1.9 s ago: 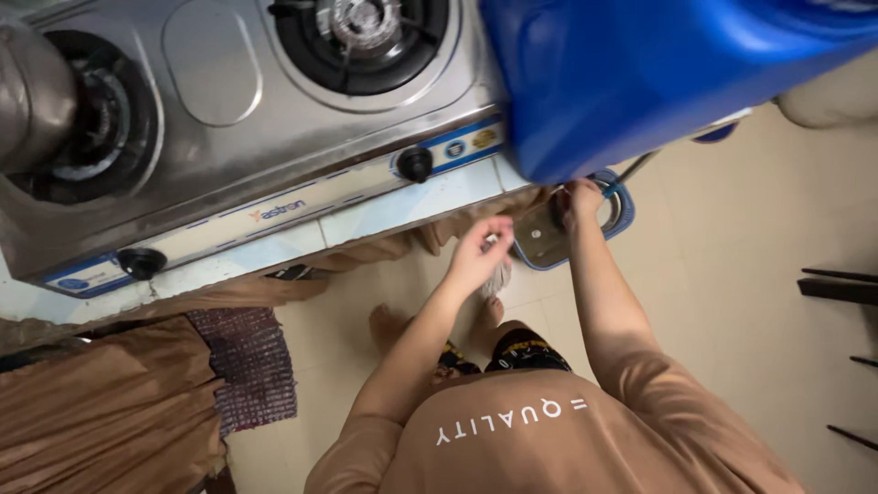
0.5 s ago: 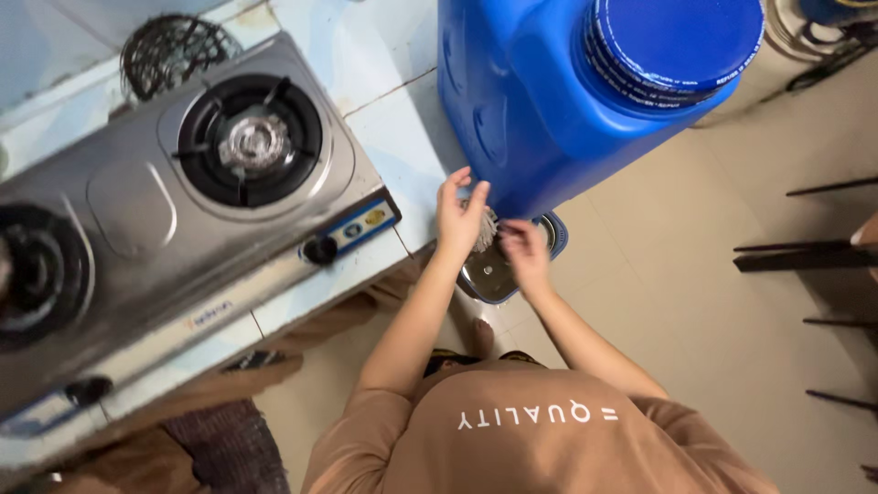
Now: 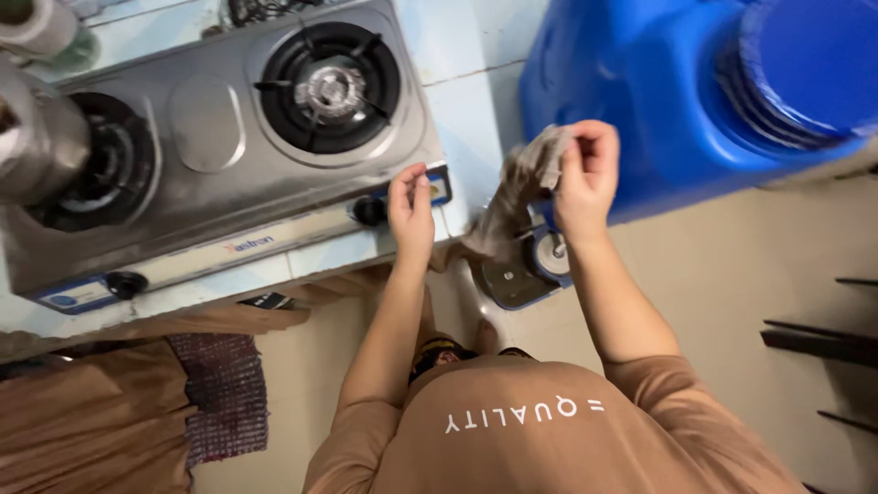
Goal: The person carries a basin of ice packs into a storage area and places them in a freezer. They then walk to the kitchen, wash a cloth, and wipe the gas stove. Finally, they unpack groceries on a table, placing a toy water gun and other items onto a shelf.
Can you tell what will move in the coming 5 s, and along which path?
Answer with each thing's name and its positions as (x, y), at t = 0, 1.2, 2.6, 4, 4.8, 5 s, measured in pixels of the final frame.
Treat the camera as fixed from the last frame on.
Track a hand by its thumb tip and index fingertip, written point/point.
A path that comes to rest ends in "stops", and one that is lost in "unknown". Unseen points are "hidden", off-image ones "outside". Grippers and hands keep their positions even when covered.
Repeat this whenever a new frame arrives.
gray wiping cloth: (519, 189) (501, 131) (431, 27) (375, 240) (269, 200) (367, 171)
left hand: (423, 179)/(422, 168) (427, 121)/(430, 112) (337, 152)/(337, 143) (299, 322)/(297, 318) (185, 351)/(182, 346) (211, 320)/(208, 314)
right hand: (568, 141)/(572, 133) (471, 148)/(488, 123) (431, 11)/(426, 5) (370, 275)/(364, 257) (269, 245)/(246, 221) (352, 202)/(349, 171)

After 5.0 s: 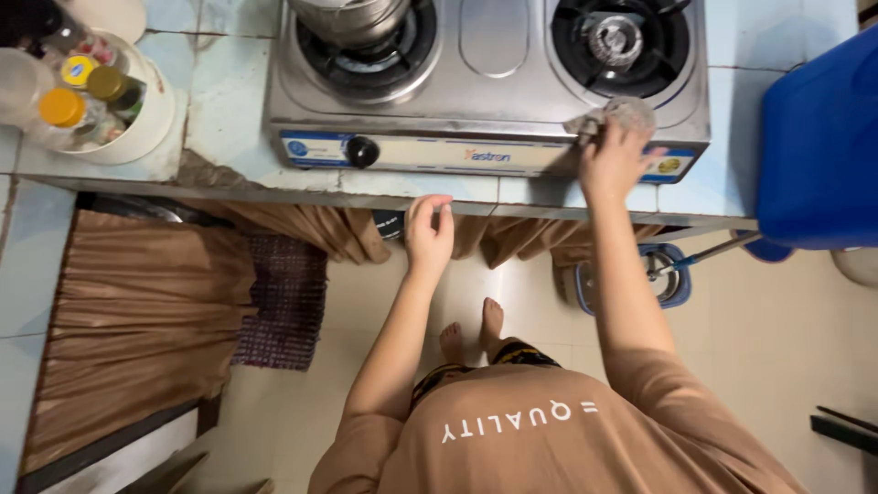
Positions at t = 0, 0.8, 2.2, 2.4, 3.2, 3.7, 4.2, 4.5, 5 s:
gray wiping cloth: (615, 121) (680, 95) (497, 19) outside (395, 96) (281, 63) (297, 60) (302, 19) outside
left hand: (445, 207)/(447, 200) (562, 122)/(568, 110) (479, 66)/(481, 50) (455, 87)/(454, 75) (391, 147)/(388, 137) (251, 140)/(245, 130) (209, 89)/(202, 77) (179, 42)/(174, 30) (166, 58)/(163, 47)
right hand: (591, 145)/(609, 114) (645, 104)/(677, 76) (504, 55)/(477, 19) outside (407, 141)/(373, 129) (273, 91)/(252, 68) (293, 100)/(274, 68) (282, 46)/(285, 12) (296, 3)/outside

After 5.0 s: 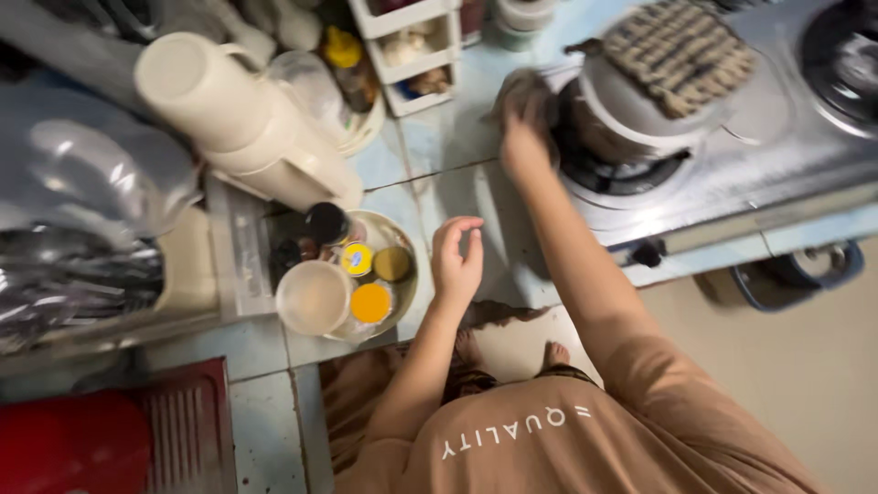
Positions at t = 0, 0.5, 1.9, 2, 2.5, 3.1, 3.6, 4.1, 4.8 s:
gray wiping cloth: (523, 100) (661, 200) (596, 294) (549, 298) (525, 291) (517, 302) (504, 327) (506, 327) (656, 352)
left hand: (475, 232)/(475, 224) (562, 263)/(567, 257) (544, 331)/(533, 320) (539, 317)/(542, 312) (529, 302)/(518, 289) (513, 309)/(503, 295) (505, 341)/(495, 326) (509, 341)/(500, 324) (653, 371)/(647, 346)
right hand: (510, 127)/(507, 95) (688, 228)/(667, 209) (594, 287)/(595, 284) (557, 330)/(551, 315) (567, 272)/(566, 270) (618, 293)/(618, 287) (545, 267)/(542, 262) (534, 248)/(535, 234) (659, 347)/(652, 339)

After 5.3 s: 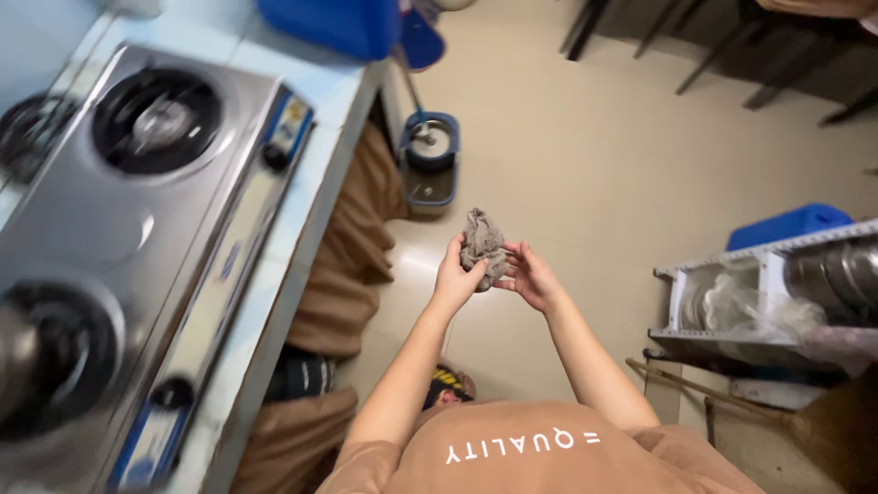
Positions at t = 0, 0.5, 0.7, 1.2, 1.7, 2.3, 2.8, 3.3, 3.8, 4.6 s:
gray wiping cloth: (483, 248) (571, 101) (609, 48) outside outside outside outside outside outside hidden
left hand: (484, 261)/(465, 233) (559, 117)/(550, 108) (598, 68)/(592, 64) outside outside outside outside outside outside outside
right hand: (524, 245)/(502, 247) (593, 120)/(593, 117) (627, 78)/(621, 74) outside outside outside outside outside outside outside

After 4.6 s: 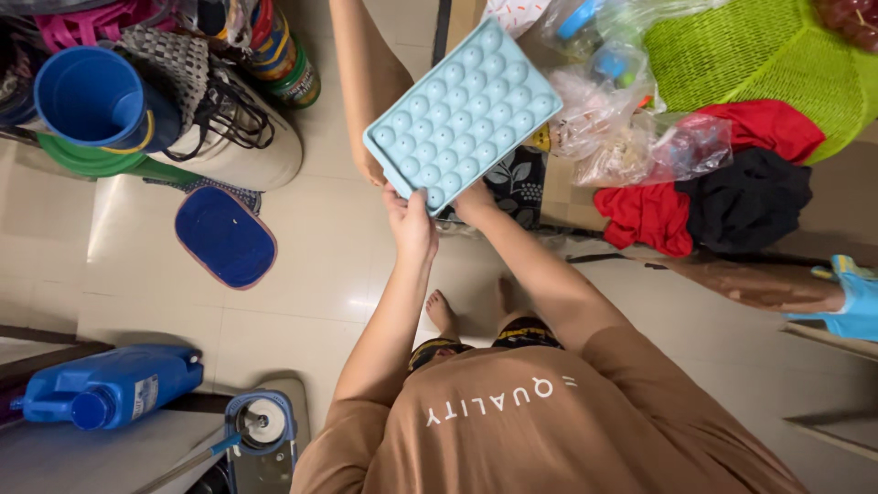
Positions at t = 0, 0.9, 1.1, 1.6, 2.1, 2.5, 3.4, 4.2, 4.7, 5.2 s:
light blue ice tray: (462, 115) (453, 179) (453, 166) stops
clear plastic bag of orange-brown food: (587, 113) (587, 113) (587, 113) (587, 113) (568, 106) (555, 112) (568, 103) stops
clear plastic bag of pale food: (631, 154) (631, 154) (631, 154) (651, 147) (621, 156) (616, 141) (607, 140) stops
basket of fruit: (851, 14) (851, 14) (851, 14) (851, 14) (851, 14) (851, 14) outside outside outside outside
green mesh food cover: (755, 62) (755, 62) (755, 62) (755, 62) (755, 62) (755, 62) (755, 62) (755, 62) (755, 62) (746, 40)
red garment: (665, 203) (665, 203) (665, 203) (665, 203) (665, 203) (665, 203) (665, 203) (689, 159) (690, 163) (628, 190)
left hand: (422, 192)/(403, 175) (451, 231)/(428, 225) (454, 216)/(428, 214) (572, 183)/(547, 135) (546, 107)/(544, 91) (537, 126)/(546, 106) (801, 53)/(790, 12) (877, 151)/outside (831, 131)/(826, 103) (738, 182)/(711, 175)
right hand: (452, 196)/(449, 170) (547, 220)/(535, 203) (553, 218)/(540, 204) (578, 168)/(570, 148) (675, 162)/(686, 140) (663, 111)/(662, 105) (864, 54)/(839, 48) outside outside (821, 125)/(770, 143)

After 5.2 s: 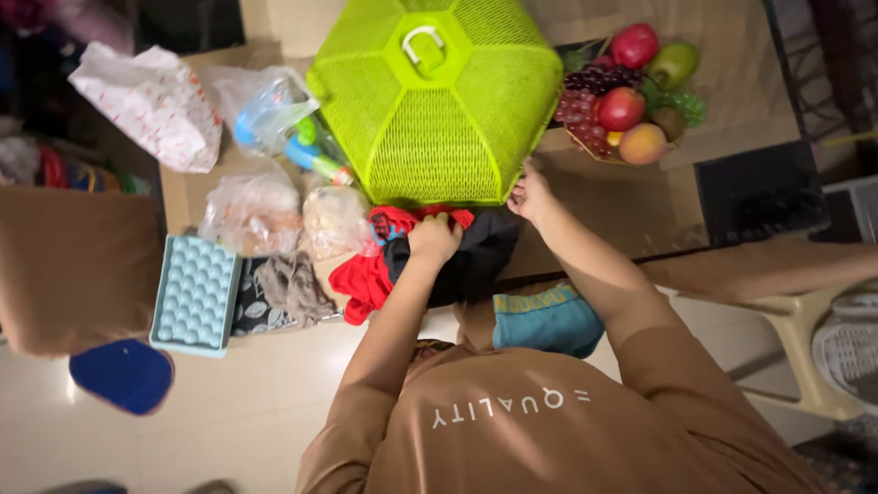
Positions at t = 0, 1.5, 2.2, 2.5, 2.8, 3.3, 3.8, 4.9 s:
clear plastic bag of orange-brown food: (252, 215) (252, 215) (252, 215) (252, 215) (252, 215) (264, 209) (270, 196) (418, 48)
clear plastic bag of pale food: (336, 221) (336, 221) (336, 221) (336, 221) (336, 221) (332, 216) (357, 193) (484, 85)
green mesh food cover: (432, 93) (518, 13) (620, 33) (622, 38) (609, 36) stops
white lace-edged tray of food: hidden (453, 126) (456, 104) (443, 108) stops
left hand: (459, 226)/(442, 223) (434, 171)/(425, 157) (455, 163)/(430, 149) (459, 185)/(449, 169) (382, 198)/(373, 185) (265, 220)/(230, 196) (240, 185)/(242, 183) (412, 40)/(404, 33)
right hand: (523, 149)/(500, 172) (616, 40)/(594, 25) (647, 98)/(622, 88) (617, 102)/(618, 98) (428, 151)/(424, 135) (346, 211)/(342, 211) (362, 172)/(354, 169) (517, 41)/(518, 29)

